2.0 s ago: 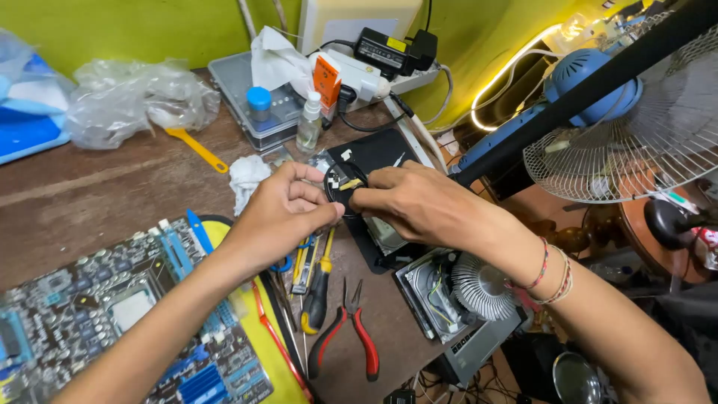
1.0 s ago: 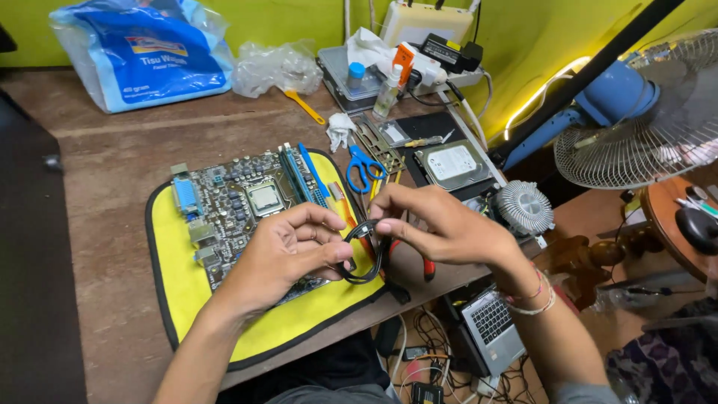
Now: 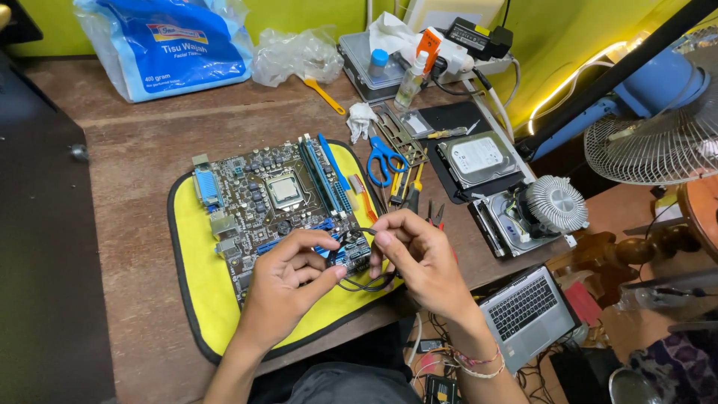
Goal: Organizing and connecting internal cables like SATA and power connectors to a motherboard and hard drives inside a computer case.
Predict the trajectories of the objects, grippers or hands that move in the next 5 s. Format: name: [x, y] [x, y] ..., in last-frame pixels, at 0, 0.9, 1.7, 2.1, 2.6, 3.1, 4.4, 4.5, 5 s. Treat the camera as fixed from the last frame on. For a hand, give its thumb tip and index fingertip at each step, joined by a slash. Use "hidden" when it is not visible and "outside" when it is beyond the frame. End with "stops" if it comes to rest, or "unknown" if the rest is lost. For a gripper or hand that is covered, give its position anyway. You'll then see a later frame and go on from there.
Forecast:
black SATA cable: [363, 260] [334, 238] [353, 220] [455, 254] [421, 309] [322, 270] [270, 371] [262, 380] outside
left hand: [343, 270]/[338, 248] [312, 246]/[305, 236] [251, 254]/[247, 223] [215, 228]/[218, 230] [386, 297]/[400, 260] [224, 208]/[236, 215] [213, 276]/[216, 255] [198, 279]/[207, 265] [178, 286]/[185, 310]
right hand: [379, 237]/[371, 238] [372, 264]/[375, 244] [450, 205]/[453, 189] [483, 190]/[455, 198] [443, 213]/[414, 224] [437, 203]/[418, 239] [328, 277]/[308, 283] [306, 284]/[295, 292] [213, 314]/[243, 310]

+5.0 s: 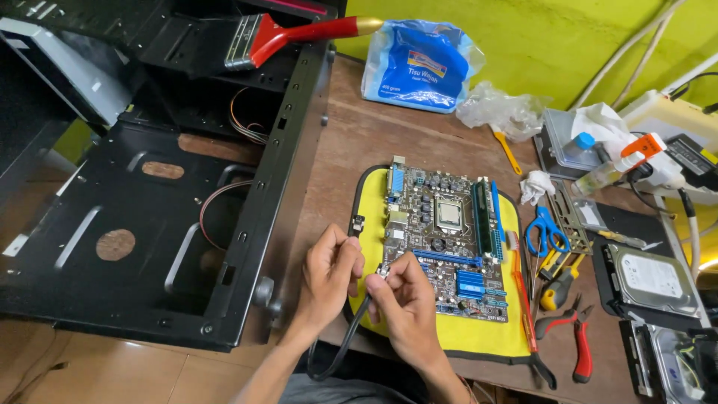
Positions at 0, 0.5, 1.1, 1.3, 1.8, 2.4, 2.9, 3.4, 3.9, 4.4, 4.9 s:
black SATA cable: [322, 375] [325, 382] [343, 386] [336, 389] [330, 388] [544, 229] [532, 142] [489, 138] [480, 147] stops
left hand: [353, 242]/[349, 262] [365, 249]/[350, 275] [352, 250]/[354, 284] [358, 257]/[356, 299] [361, 254]/[363, 296] [536, 208]/[556, 196] [507, 208]/[525, 170] [432, 168]/[442, 154] [521, 184]/[525, 187] [532, 236]/[536, 237] [546, 249]/[550, 253]
right hand: [371, 277]/[391, 288] [379, 280]/[385, 274] [384, 277]/[382, 282] [383, 277]/[380, 284] [393, 273]/[391, 279] [674, 282]/[678, 268] [557, 214]/[556, 209] [519, 209]/[517, 197] [583, 204]/[582, 207] [580, 245]/[584, 235] [580, 252]/[577, 241]

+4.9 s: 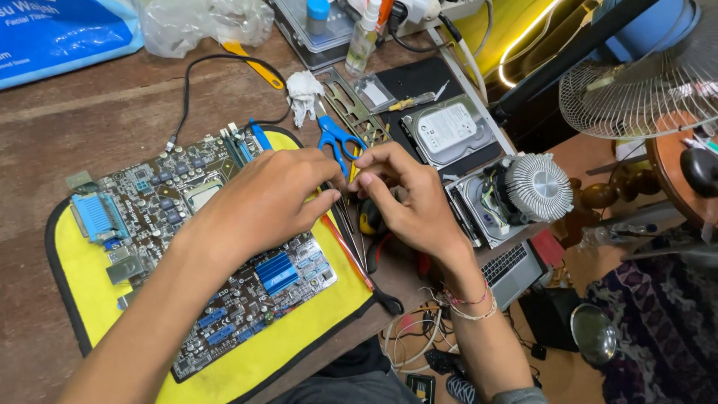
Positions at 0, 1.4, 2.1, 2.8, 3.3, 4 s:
left hand: [331, 193]/[342, 189] [490, 394]/outside outside [471, 353]/[469, 332] [467, 361]/[468, 328] outside/[340, 357]
right hand: [364, 175]/[355, 165] [502, 347]/[495, 348] [483, 336]/[447, 331] [547, 350]/[503, 323] [515, 356]/[494, 330] outside/[382, 352]

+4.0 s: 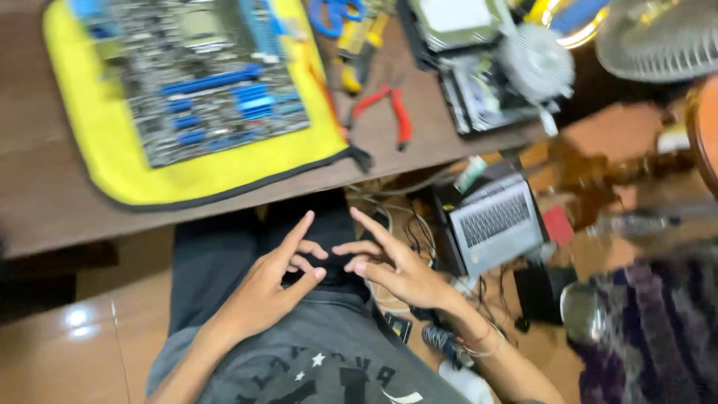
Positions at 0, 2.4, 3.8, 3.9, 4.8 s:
left hand: [322, 271]/[313, 211] outside [329, 110]/[338, 124] [340, 106]/[348, 123] [402, 73]/[448, 22]
right hand: [357, 267]/[352, 210] outside [324, 98]/[303, 78] [341, 89]/[315, 70] [422, 61]/[448, 31]

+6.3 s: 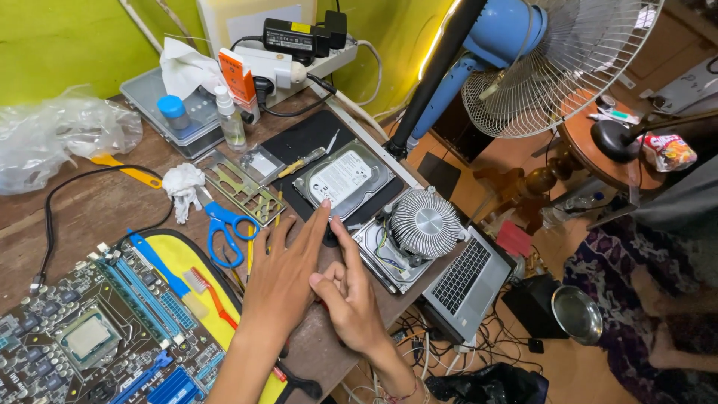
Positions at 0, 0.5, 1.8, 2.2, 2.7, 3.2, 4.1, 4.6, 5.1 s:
left hand: [313, 259]/[325, 205] [352, 263]/[368, 235] outside outside outside outside outside outside outside
right hand: [315, 274]/[336, 219] [348, 325]/[358, 255] outside outside outside outside outside outside outside

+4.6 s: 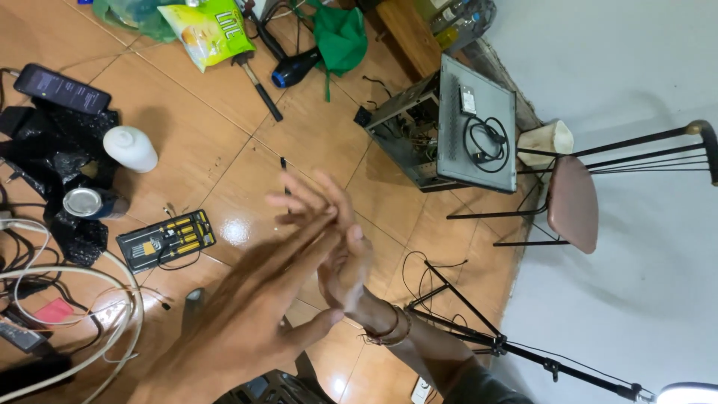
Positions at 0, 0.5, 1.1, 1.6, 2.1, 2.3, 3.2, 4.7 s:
left hand: [340, 316]/[336, 227] [214, 344]/[161, 362] [198, 338]/[160, 355] [210, 326]/[164, 352] [299, 320]/[314, 329] [305, 336]/[315, 285] [329, 354]/[331, 247] [296, 313]/[273, 210]
right hand: [352, 226]/[320, 172] [265, 286]/[196, 297] [267, 244]/[217, 252] [232, 285]/[159, 293] [257, 292]/[178, 294] [289, 264]/[215, 243] [324, 238]/[268, 192] [285, 230]/[325, 162]

